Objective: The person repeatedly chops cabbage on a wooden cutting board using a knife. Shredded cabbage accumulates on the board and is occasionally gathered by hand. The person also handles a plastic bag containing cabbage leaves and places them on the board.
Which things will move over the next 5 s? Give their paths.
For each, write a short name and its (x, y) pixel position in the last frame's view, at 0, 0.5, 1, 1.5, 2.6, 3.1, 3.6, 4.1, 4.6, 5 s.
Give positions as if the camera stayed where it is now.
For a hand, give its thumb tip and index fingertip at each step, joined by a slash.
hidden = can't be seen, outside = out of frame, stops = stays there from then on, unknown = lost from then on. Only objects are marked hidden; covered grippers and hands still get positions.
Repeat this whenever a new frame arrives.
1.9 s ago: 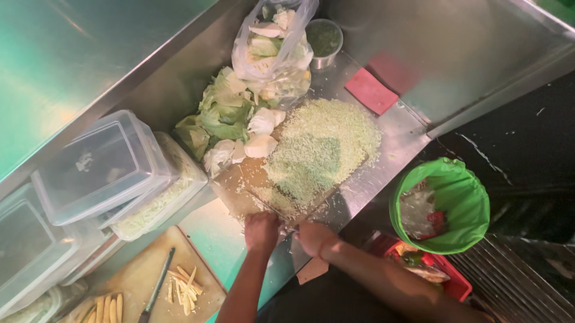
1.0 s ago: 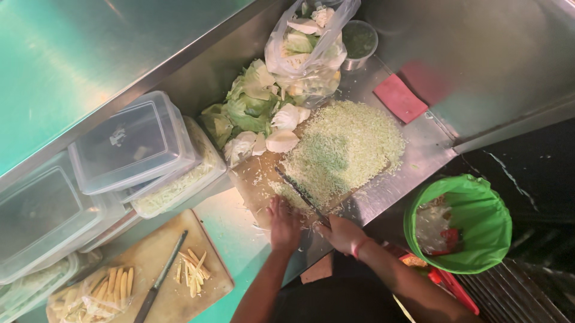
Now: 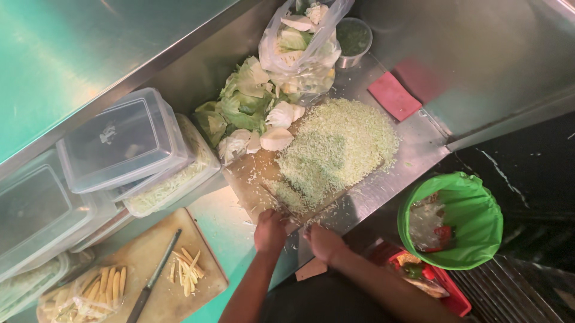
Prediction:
large dark-bladed chopping knife: (287, 212) (285, 214) (293, 207) (336, 169) (312, 186) (310, 187) (295, 199) stops
small white cabbage wedge: (234, 144) (234, 144) (234, 144) (234, 144) (235, 132) (245, 158) (276, 203) (273, 218) (275, 221) (257, 223)
left hand: (284, 222)/(284, 219) (282, 218)/(282, 216) (270, 220)/(267, 221) (261, 215)/(259, 214) (241, 142)/(234, 130) (235, 165)/(234, 163) (274, 217)/(268, 198) (277, 227)/(273, 209) (277, 232)/(275, 217) (256, 224)/(257, 217)
right hand: (303, 231)/(309, 230) (301, 238)/(309, 238) (308, 227)/(317, 226) (345, 194)/(356, 196) (329, 218)/(339, 218) (328, 211)/(337, 207) (284, 218)/(286, 194) (281, 233)/(276, 201) (281, 236)/(275, 214) (280, 212)/(271, 200)

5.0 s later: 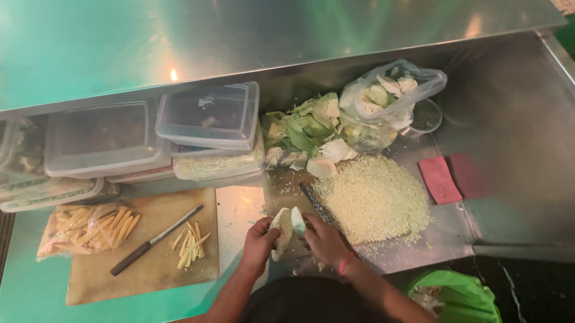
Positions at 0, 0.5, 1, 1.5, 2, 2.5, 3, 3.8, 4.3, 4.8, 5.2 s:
large dark-bladed chopping knife: (329, 218) (329, 218) (326, 210) (338, 215) (340, 236) (336, 236) (310, 233) (302, 229) (299, 239) (297, 246) (300, 235)
small white cabbage wedge: (283, 231) (280, 230) (302, 212) (303, 219) (304, 230) (308, 232) (302, 238) (300, 237) (302, 240) (300, 245) (301, 239)
left hand: (278, 232)/(282, 227) (272, 231)/(276, 223) (296, 214)/(302, 209) (299, 220)/(300, 215) (298, 232)/(303, 222) (304, 234)/(304, 226) (297, 238)/(302, 222) (292, 229)/(301, 223) (292, 230)/(300, 224) (294, 234)/(300, 226) (297, 230)/(300, 223)
right hand: (306, 231)/(301, 217) (295, 205)/(295, 209) (334, 243)/(346, 234) (334, 245)/(343, 244) (330, 257)/(338, 259) (337, 261)/(347, 260) (319, 255)/(327, 258) (312, 261)/(318, 268) (309, 257)/(317, 259) (310, 260)/(318, 260) (310, 264)/(320, 266)

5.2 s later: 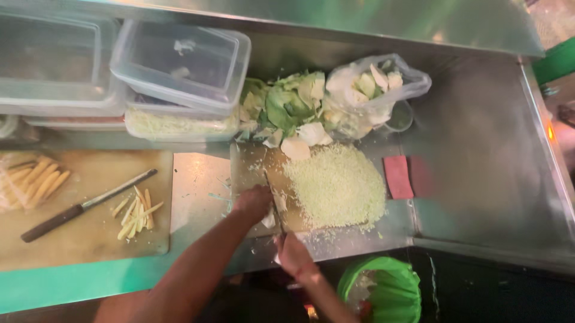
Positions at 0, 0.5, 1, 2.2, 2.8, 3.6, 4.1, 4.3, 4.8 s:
large dark-bladed chopping knife: (277, 214) (276, 215) (273, 209) (275, 209) (274, 208) (277, 210) (275, 227) (277, 220) (283, 220)
small white cabbage wedge: (269, 218) (267, 221) (268, 215) (273, 207) (275, 203) (282, 200) (283, 201) (284, 197) (286, 197)

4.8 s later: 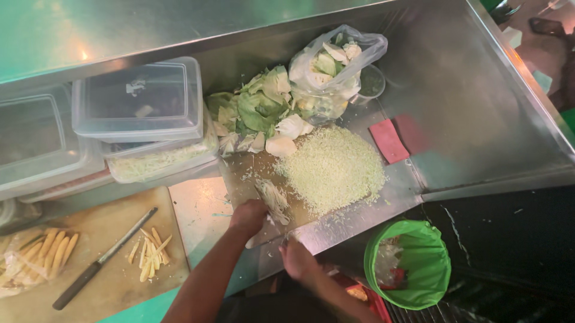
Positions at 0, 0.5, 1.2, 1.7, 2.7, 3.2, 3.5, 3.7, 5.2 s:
large dark-bladed chopping knife: (277, 224) (273, 215) (275, 229) (271, 225) (283, 200) stops
rounded pale cabbage chunk: (280, 145) (280, 145) (280, 145) (280, 145) (254, 150) (244, 210) (244, 217) (245, 221) (241, 217)
left hand: (260, 215)/(263, 215) (260, 214)/(261, 212) (262, 216)/(260, 214) (259, 211)/(256, 210) (259, 152)/(250, 142) (244, 223)/(239, 201) (241, 243)/(233, 214) (243, 246)/(235, 217) (229, 234)/(229, 216)
right hand: (278, 240)/(286, 238) (280, 249)/(287, 247) (279, 245)/(286, 242) (277, 253)/(285, 250) (296, 222)/(304, 218) (272, 235)/(275, 216) (253, 251)/(259, 225) (252, 259)/(261, 227) (280, 208)/(269, 206)

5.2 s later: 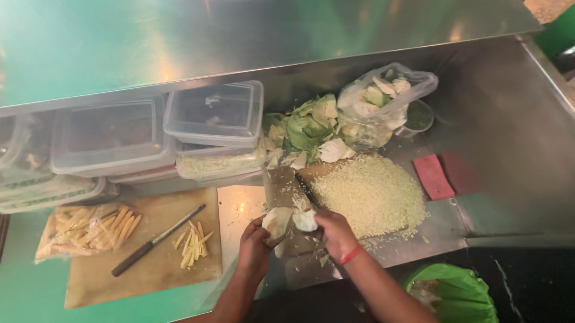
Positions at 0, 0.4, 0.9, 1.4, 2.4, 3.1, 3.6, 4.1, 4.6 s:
large dark-bladed chopping knife: (313, 201) (313, 201) (331, 217) (313, 221) (303, 239) (298, 226) (297, 240) (297, 239) (298, 231)
rounded pale cabbage chunk: (279, 223) (264, 213) (292, 220) (297, 228) (293, 236) stops
left hand: (267, 233)/(269, 218) (268, 220)/(258, 207) (287, 232)/(295, 216) (290, 226)/(297, 217) (288, 224)/(295, 222) (288, 224)/(292, 223) (288, 219)/(290, 219) (288, 221)/(291, 219) (282, 232)/(290, 230)
right hand: (316, 217)/(306, 214) (327, 177)/(327, 180) (328, 233)/(337, 228) (314, 245)/(321, 245) (304, 249)/(311, 250) (303, 261)/(311, 266) (301, 257)/(308, 259) (303, 260)/(308, 262) (305, 257)/(312, 260)

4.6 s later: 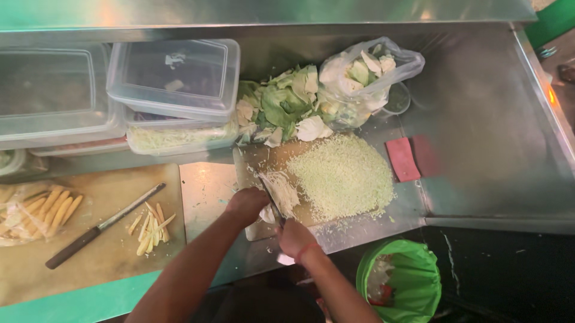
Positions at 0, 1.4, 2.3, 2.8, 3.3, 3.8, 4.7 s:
large dark-bladed chopping knife: (276, 210) (280, 216) (284, 210) (287, 205) (287, 218) (283, 221) (281, 221)
rounded pale cabbage chunk: (269, 211) (272, 205) (278, 201) (281, 198) (282, 199) (280, 196) (278, 194)
left hand: (256, 208)/(265, 206) (260, 206)/(263, 204) (266, 202)/(272, 200) (266, 195)/(275, 196) (266, 197)/(273, 198) stops
right hand: (279, 234)/(286, 236) (283, 243)/(293, 244) (290, 237)/(297, 241) (291, 231)/(297, 234) (287, 235)/(294, 229) (284, 231)/(290, 226) (283, 238)/(288, 236)

